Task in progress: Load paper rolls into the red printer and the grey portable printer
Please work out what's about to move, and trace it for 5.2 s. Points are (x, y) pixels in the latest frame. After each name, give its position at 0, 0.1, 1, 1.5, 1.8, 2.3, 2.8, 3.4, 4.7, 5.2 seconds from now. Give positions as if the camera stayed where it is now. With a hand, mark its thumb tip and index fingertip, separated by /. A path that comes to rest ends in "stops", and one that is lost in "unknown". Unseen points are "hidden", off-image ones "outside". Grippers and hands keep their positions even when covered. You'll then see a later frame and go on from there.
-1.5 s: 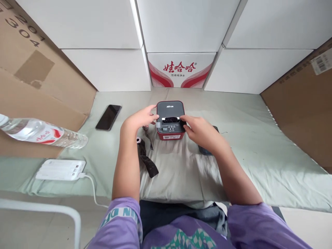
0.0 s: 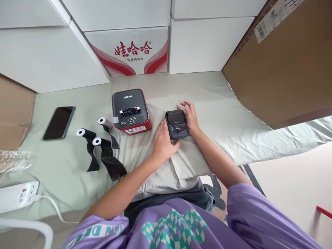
grey portable printer: (177, 125) (177, 125) (177, 125) (177, 125) (177, 125) (176, 125) (176, 123) (176, 122) (175, 121) (173, 117)
black paper roll: hidden hidden hidden hidden hidden hidden (176, 119) (177, 117) (165, 94) (13, 146)
left hand: (177, 140)/(166, 118) (177, 140)/(167, 118) (177, 139)/(166, 119) (176, 139)/(166, 120) (176, 139)/(166, 120) (177, 139)/(167, 119) (177, 139)/(167, 120) (177, 139)/(166, 119) (177, 137)/(167, 120) (174, 133)/(169, 122)
right hand: (186, 103)/(182, 101) (185, 104)/(182, 102) (185, 104)/(183, 103) (184, 107)/(182, 104) (185, 110)/(183, 106) (184, 119)/(181, 105) (184, 110)/(182, 109) (179, 119)/(179, 113) (168, 93)/(165, 91) (32, 147)/(17, 144)

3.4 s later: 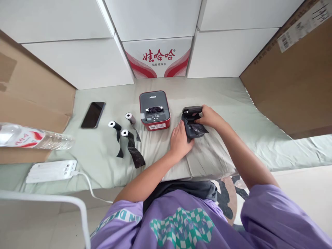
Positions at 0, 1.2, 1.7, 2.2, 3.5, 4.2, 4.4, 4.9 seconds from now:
grey portable printer: (192, 123) (194, 121) (193, 117) (193, 120) (191, 115) stops
black paper roll: (193, 118) (191, 97) (78, 128) (99, 139) stops
black paper roll: (115, 126) (115, 126) hidden hidden (193, 119) (192, 114) (191, 116) (191, 117)
left hand: (192, 139)/(184, 119) (193, 137)/(184, 120) (190, 133)/(186, 122) (189, 135)/(184, 121) (191, 137)/(185, 121) (192, 135)/(199, 132) stops
right hand: (194, 121)/(195, 115) (194, 96)/(191, 94) (86, 131)/(76, 128) (90, 140)/(91, 134) (193, 121)/(196, 113) (195, 118)/(191, 112) (194, 117)/(189, 111) (193, 117)/(188, 112)

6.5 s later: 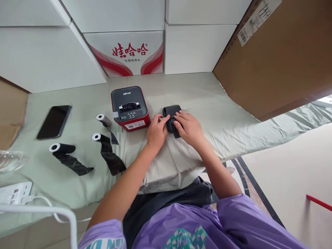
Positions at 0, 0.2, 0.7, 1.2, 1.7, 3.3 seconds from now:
red printer with dark lid: (130, 109) (130, 109) (130, 109) (130, 109) (131, 106) (125, 115)
grey portable printer: (172, 118) (172, 115) (168, 127) (166, 128) (163, 129) (163, 129)
right hand: (176, 121)/(172, 117) (175, 120)/(172, 117) (172, 120)/(173, 120) (120, 124)/(120, 124) (112, 122)/(112, 122) (135, 101)/(129, 102)

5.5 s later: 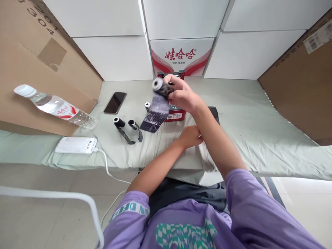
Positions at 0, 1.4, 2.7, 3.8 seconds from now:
red printer with dark lid: (175, 109) (173, 102) stops
black paper roll: (162, 87) (172, 102) hidden hidden
left hand: (203, 136)/(204, 135) (194, 122)/(197, 119) (193, 123)/(197, 112) (193, 124)/(197, 115)
right hand: (164, 96)/(159, 86) (167, 70)/(167, 73) (223, 99)/(212, 100) (224, 100)/(215, 102)

